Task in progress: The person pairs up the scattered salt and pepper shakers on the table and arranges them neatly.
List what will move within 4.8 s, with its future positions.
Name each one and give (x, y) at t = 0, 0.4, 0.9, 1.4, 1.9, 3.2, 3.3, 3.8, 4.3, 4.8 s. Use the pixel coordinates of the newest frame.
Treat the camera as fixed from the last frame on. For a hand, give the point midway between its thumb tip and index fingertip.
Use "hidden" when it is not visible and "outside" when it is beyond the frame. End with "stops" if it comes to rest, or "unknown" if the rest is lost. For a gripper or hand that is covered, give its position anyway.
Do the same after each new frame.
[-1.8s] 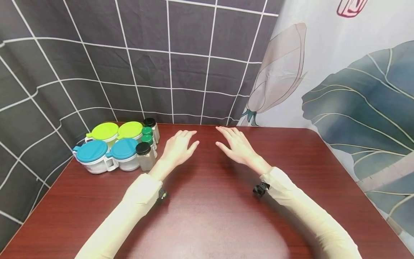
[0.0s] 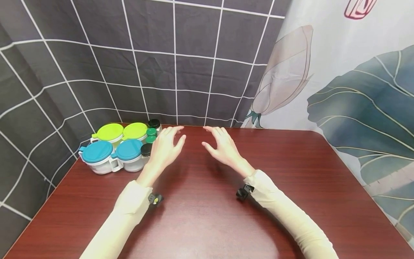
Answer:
left hand: (186, 132) (181, 131) (174, 130) (169, 129) (161, 129) (143, 132) (141, 133) (134, 135) (129, 137) (124, 139)
right hand: (206, 135) (202, 134) (196, 134) (192, 135) (186, 136) (171, 140) (170, 141) (165, 143) (162, 146) (158, 148)

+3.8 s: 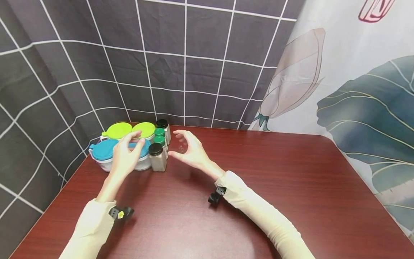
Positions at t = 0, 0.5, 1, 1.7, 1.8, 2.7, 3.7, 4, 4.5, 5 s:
left hand: (143, 135) (138, 136) (133, 138) (129, 142) (128, 142) (129, 147) (129, 154) (128, 157) (128, 160) (127, 163)
right hand: (173, 143) (169, 146) (166, 148) (163, 150) (163, 150) (161, 153) stops

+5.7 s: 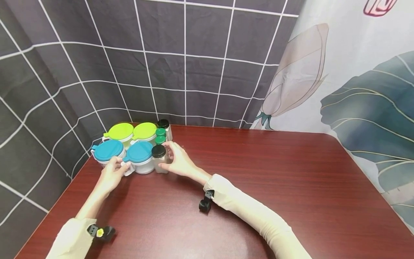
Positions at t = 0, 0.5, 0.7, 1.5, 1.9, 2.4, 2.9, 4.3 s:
white seasoning pot with blue lid: (141, 157) (141, 157) (141, 157) (141, 159) (142, 161) (146, 162) (149, 164) (161, 165)
glass pepper shaker with black cap: (160, 159) (161, 159) (161, 159) (161, 159) (162, 161) (168, 162) (172, 162) (186, 161)
left hand: (127, 164) (128, 165) (128, 165) (126, 166) (126, 167) (129, 168) (133, 170) (145, 169)
right hand: (162, 156) (162, 156) (162, 157) (163, 158) (164, 159) (169, 160) (173, 161) (188, 160)

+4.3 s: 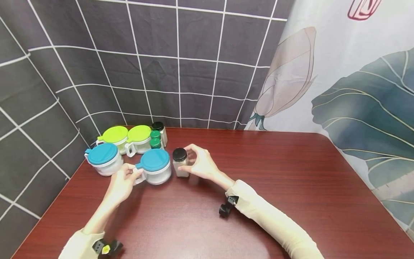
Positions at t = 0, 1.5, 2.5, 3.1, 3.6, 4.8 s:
white seasoning pot with blue lid: (156, 166) (174, 161) (181, 155) (187, 150) (189, 149) (194, 142)
glass pepper shaker with black cap: (181, 163) (198, 157) (207, 152) (211, 149) (212, 147) (214, 143)
left hand: (140, 171) (159, 166) (168, 160) (176, 155) (178, 153) (184, 145)
right hand: (183, 161) (200, 155) (209, 150) (214, 147) (214, 145) (217, 139)

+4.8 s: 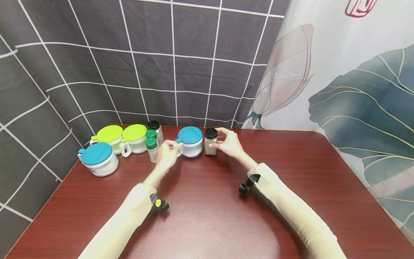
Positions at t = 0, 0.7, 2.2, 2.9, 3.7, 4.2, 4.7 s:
white seasoning pot with blue lid: (190, 142) (189, 138) (193, 134) (194, 134) (194, 134) stops
glass pepper shaker with black cap: (211, 142) (211, 138) (213, 134) stops
left hand: (180, 145) (180, 141) (186, 136) (185, 137) (185, 138) (188, 136) (188, 136)
right hand: (213, 138) (213, 135) (216, 131) (215, 132) (216, 132) stops

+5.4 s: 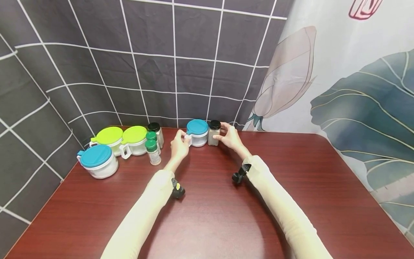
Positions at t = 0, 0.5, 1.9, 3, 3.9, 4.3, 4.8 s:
left hand: (190, 136) (189, 136) (188, 138) (186, 138) (170, 139) (154, 140) (139, 141)
right hand: (218, 130) (218, 130) (219, 132) (219, 130) (208, 128) (199, 129) (186, 134)

